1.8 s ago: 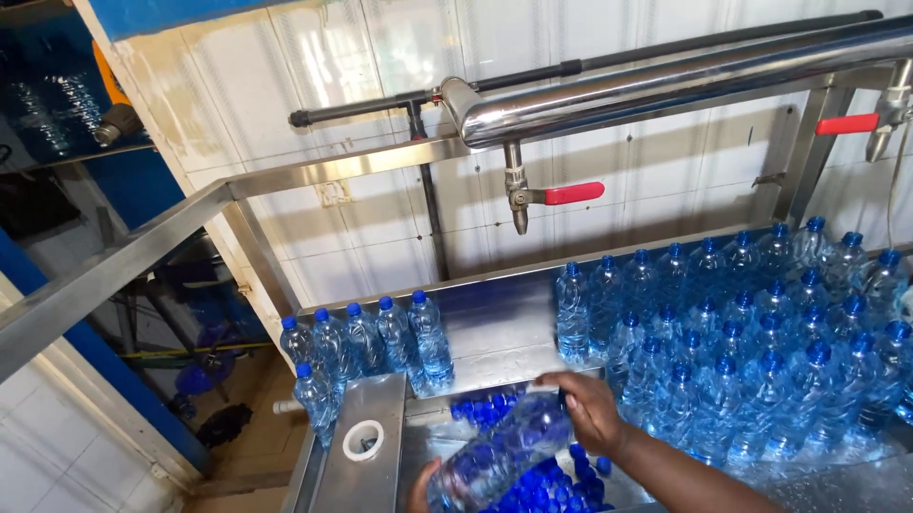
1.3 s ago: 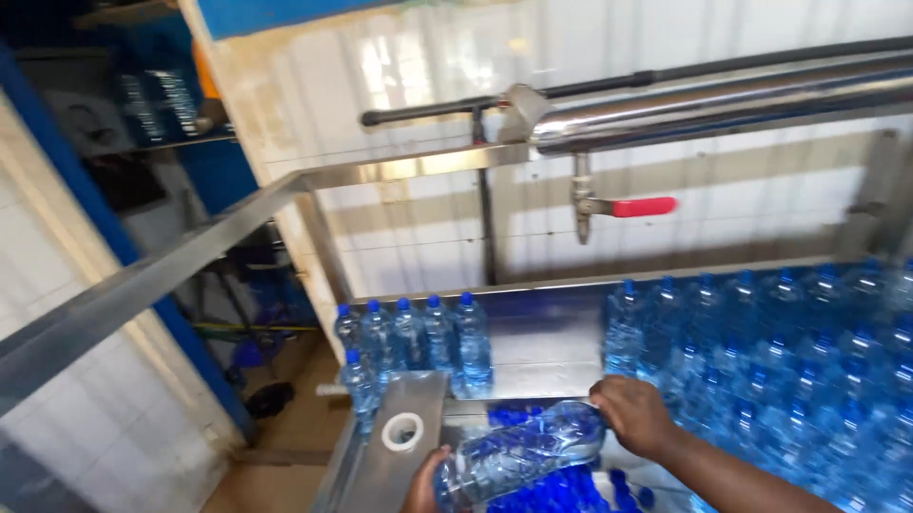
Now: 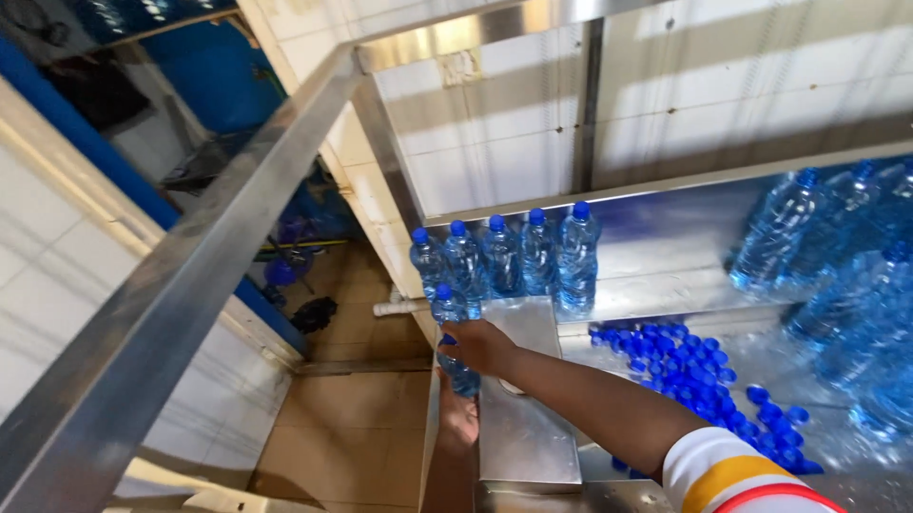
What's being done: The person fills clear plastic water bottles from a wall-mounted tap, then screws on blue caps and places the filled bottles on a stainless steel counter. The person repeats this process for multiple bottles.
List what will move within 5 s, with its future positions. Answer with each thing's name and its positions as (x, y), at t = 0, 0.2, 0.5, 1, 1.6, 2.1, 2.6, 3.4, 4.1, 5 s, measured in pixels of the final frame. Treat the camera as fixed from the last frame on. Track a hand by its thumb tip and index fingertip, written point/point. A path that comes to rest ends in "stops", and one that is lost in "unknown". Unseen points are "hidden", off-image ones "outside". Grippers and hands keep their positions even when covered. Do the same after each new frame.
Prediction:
clear plastic water bottle: hidden hidden hidden (893, 385) (871, 396) (709, 391) (602, 419) (468, 401) (451, 399) (466, 400)
left hand: (437, 367)/(475, 360) (432, 363)/(465, 356) (429, 369)/(458, 360) (481, 341)/(460, 346) (675, 380)/(683, 399) (635, 407)/(624, 387) (536, 441)/(528, 417) (435, 457)/(418, 431) (432, 408)/(446, 393) (608, 297)/(604, 271)
right hand: (443, 349)/(443, 333) (495, 331)/(504, 338) (591, 426)/(594, 421) (883, 315)/(893, 314) (862, 363)/(860, 348) (799, 333)/(774, 340) (682, 346)/(671, 366) (484, 337)/(480, 347) (517, 351)/(521, 358) (882, 292)/(877, 286)

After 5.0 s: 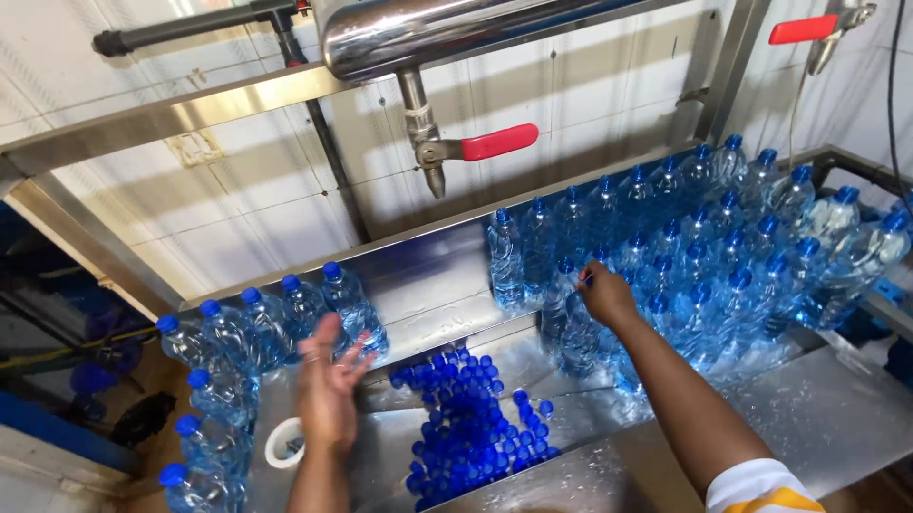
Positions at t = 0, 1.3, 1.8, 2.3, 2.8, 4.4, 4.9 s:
clear plastic water bottle: (616, 342) (428, 441) (313, 499) outside outside hidden outside
clear plastic water bottle: hidden hidden hidden hidden hidden (568, 304) (534, 322)
left hand: (307, 350)/(330, 320) (343, 468)/(374, 457) outside outside outside (366, 446)/(336, 414) (425, 416)/(422, 410)
right hand: (582, 287)/(579, 282) (475, 343)/(462, 360) (387, 390)/(386, 384) (283, 412)/(303, 421) outside/(193, 502) (568, 257)/(562, 248) (525, 303)/(518, 300)

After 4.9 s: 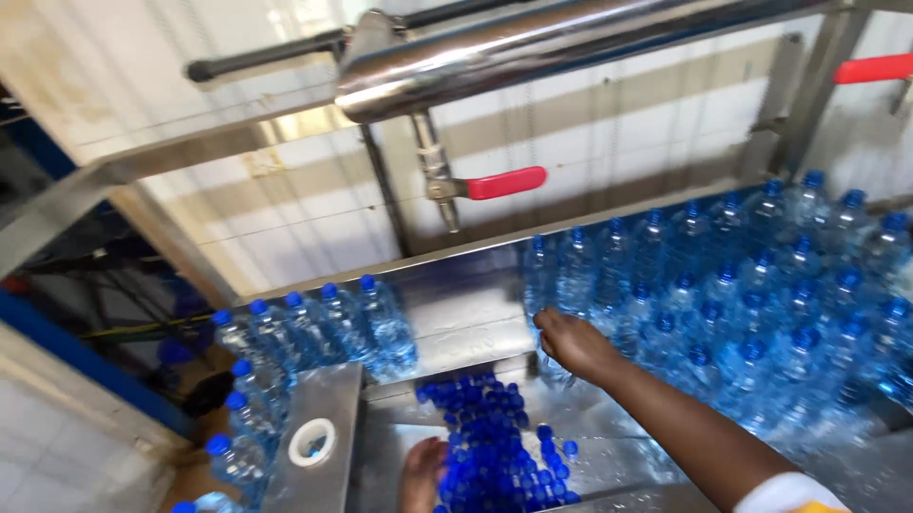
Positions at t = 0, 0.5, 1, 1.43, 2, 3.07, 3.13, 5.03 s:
clear plastic water bottle: (556, 359) (441, 450) (384, 466) (365, 496) (344, 460) (261, 347) (258, 345) (272, 351)
left hand: (437, 439)/(437, 432) (369, 451)/(379, 429) (391, 485)/(367, 464) (352, 465)/(362, 451) (384, 507)/(349, 463) (325, 360)/(269, 368) (325, 365)/(266, 371) (421, 447)/(396, 413)
right hand: (548, 337)/(541, 334) (522, 370)/(508, 382) (457, 391)/(453, 370) (447, 436)/(464, 419) (440, 350)/(447, 364) (430, 424)/(430, 417) (420, 421)/(422, 412) (507, 334)/(501, 345)

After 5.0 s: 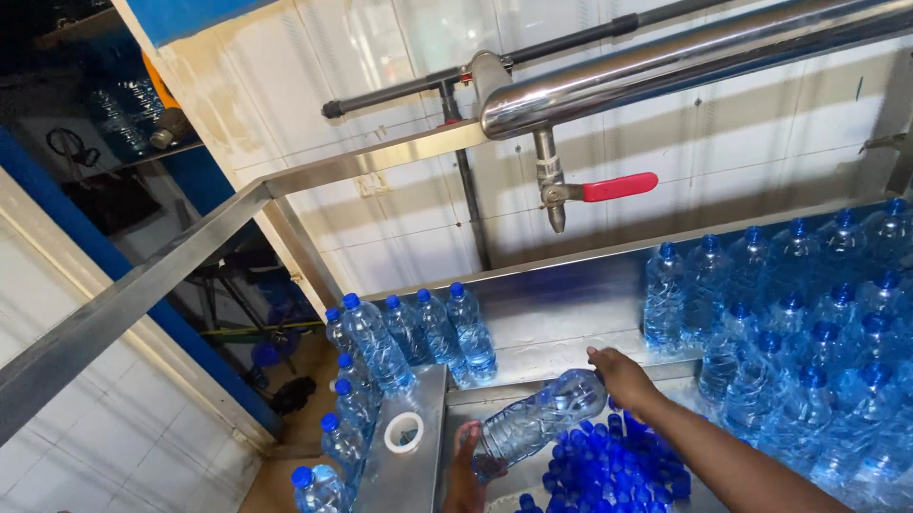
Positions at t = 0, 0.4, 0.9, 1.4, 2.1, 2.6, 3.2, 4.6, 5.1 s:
clear plastic water bottle: (542, 416) (498, 464) (451, 443) (405, 369) (404, 345) (395, 350) (400, 341) stops
clear plastic water bottle: hidden hidden hidden hidden (641, 300) (641, 300) (663, 301) outside outside
left hand: (501, 456)/(476, 419) (463, 482)/(450, 454) (441, 482)/(421, 435) (451, 411)/(412, 389) (448, 394)/(423, 389) (434, 395)/(415, 406) (521, 442)/(512, 437) outside/(563, 492) outside/(555, 471)
right hand: (592, 347)/(585, 359) (553, 402)/(560, 402) (543, 371)/(559, 394) (427, 305)/(439, 299) (446, 385)/(463, 371) (551, 499)/(549, 484) (656, 263)/(654, 260) (498, 466)/(512, 463) (500, 449)/(505, 454)

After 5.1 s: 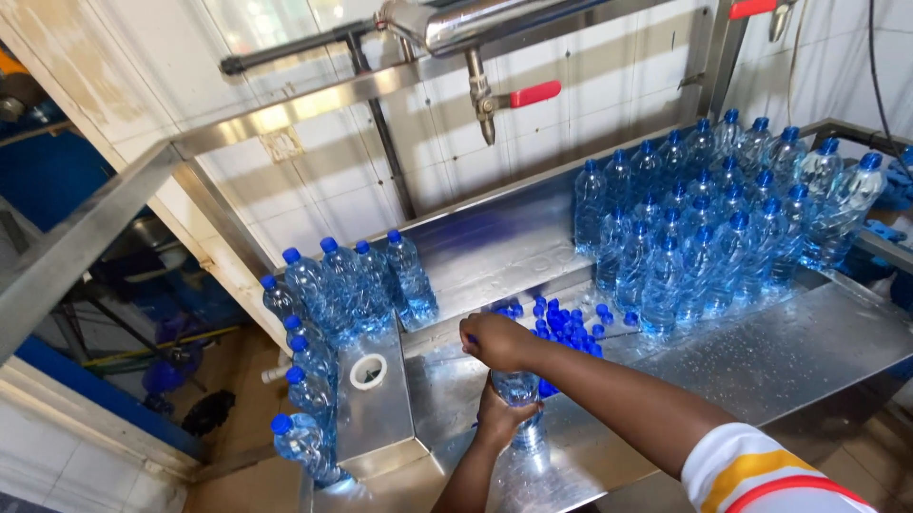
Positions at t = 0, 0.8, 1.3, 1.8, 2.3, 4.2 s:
clear plastic water bottle: (516, 388) (509, 375) (498, 364) (422, 358) (327, 317) (323, 316)
left hand: (544, 402)/(506, 365) (456, 408)/(487, 402) (429, 398)/(440, 404) (368, 405)/(373, 396) (378, 378)/(352, 363) (507, 415)/(494, 407)
right hand: (464, 346)/(470, 349) (522, 323)/(506, 315) (536, 305)/(521, 306) (474, 290)/(486, 303) (305, 277)/(314, 265) (655, 251)/(653, 249)

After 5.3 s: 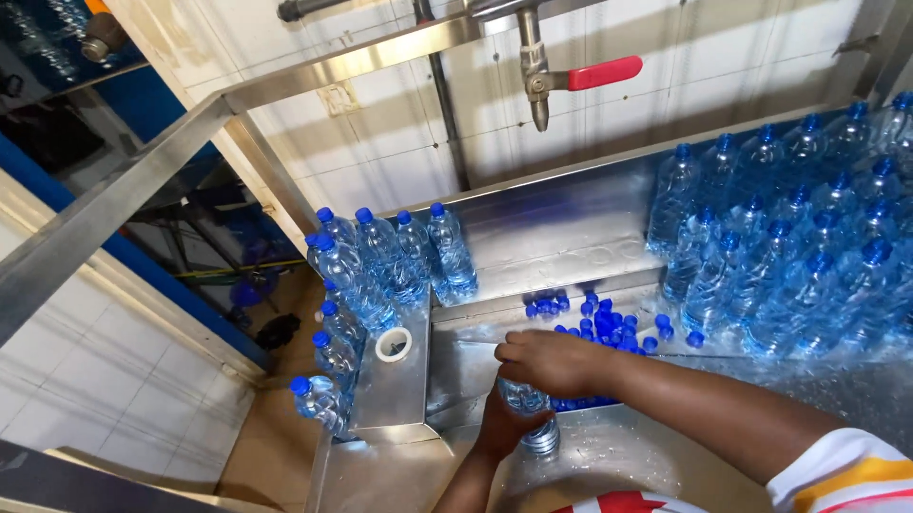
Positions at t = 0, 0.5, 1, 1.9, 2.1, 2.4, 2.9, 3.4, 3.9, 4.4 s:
clear plastic water bottle: (528, 406) (530, 408) (531, 413) (524, 398) (540, 356) (523, 339) (499, 350) (449, 308) (408, 274) (401, 272)
left hand: (555, 412)/(526, 365) (553, 415)/(538, 385) (556, 421)/(541, 381) (476, 381)/(532, 392) (484, 370)/(509, 370) (449, 354)/(454, 350) (421, 351)/(423, 350) (382, 333)/(393, 326) (394, 332)/(401, 323) (382, 326)/(353, 311)
right hand: (504, 373)/(510, 374) (511, 364)/(498, 377) (506, 361)/(496, 375) (519, 358)/(507, 352) (578, 290)/(564, 291) (586, 300)/(590, 283) (568, 320)/(569, 305) (506, 312)/(496, 303) (388, 301)/(432, 263) (384, 298)/(420, 269)

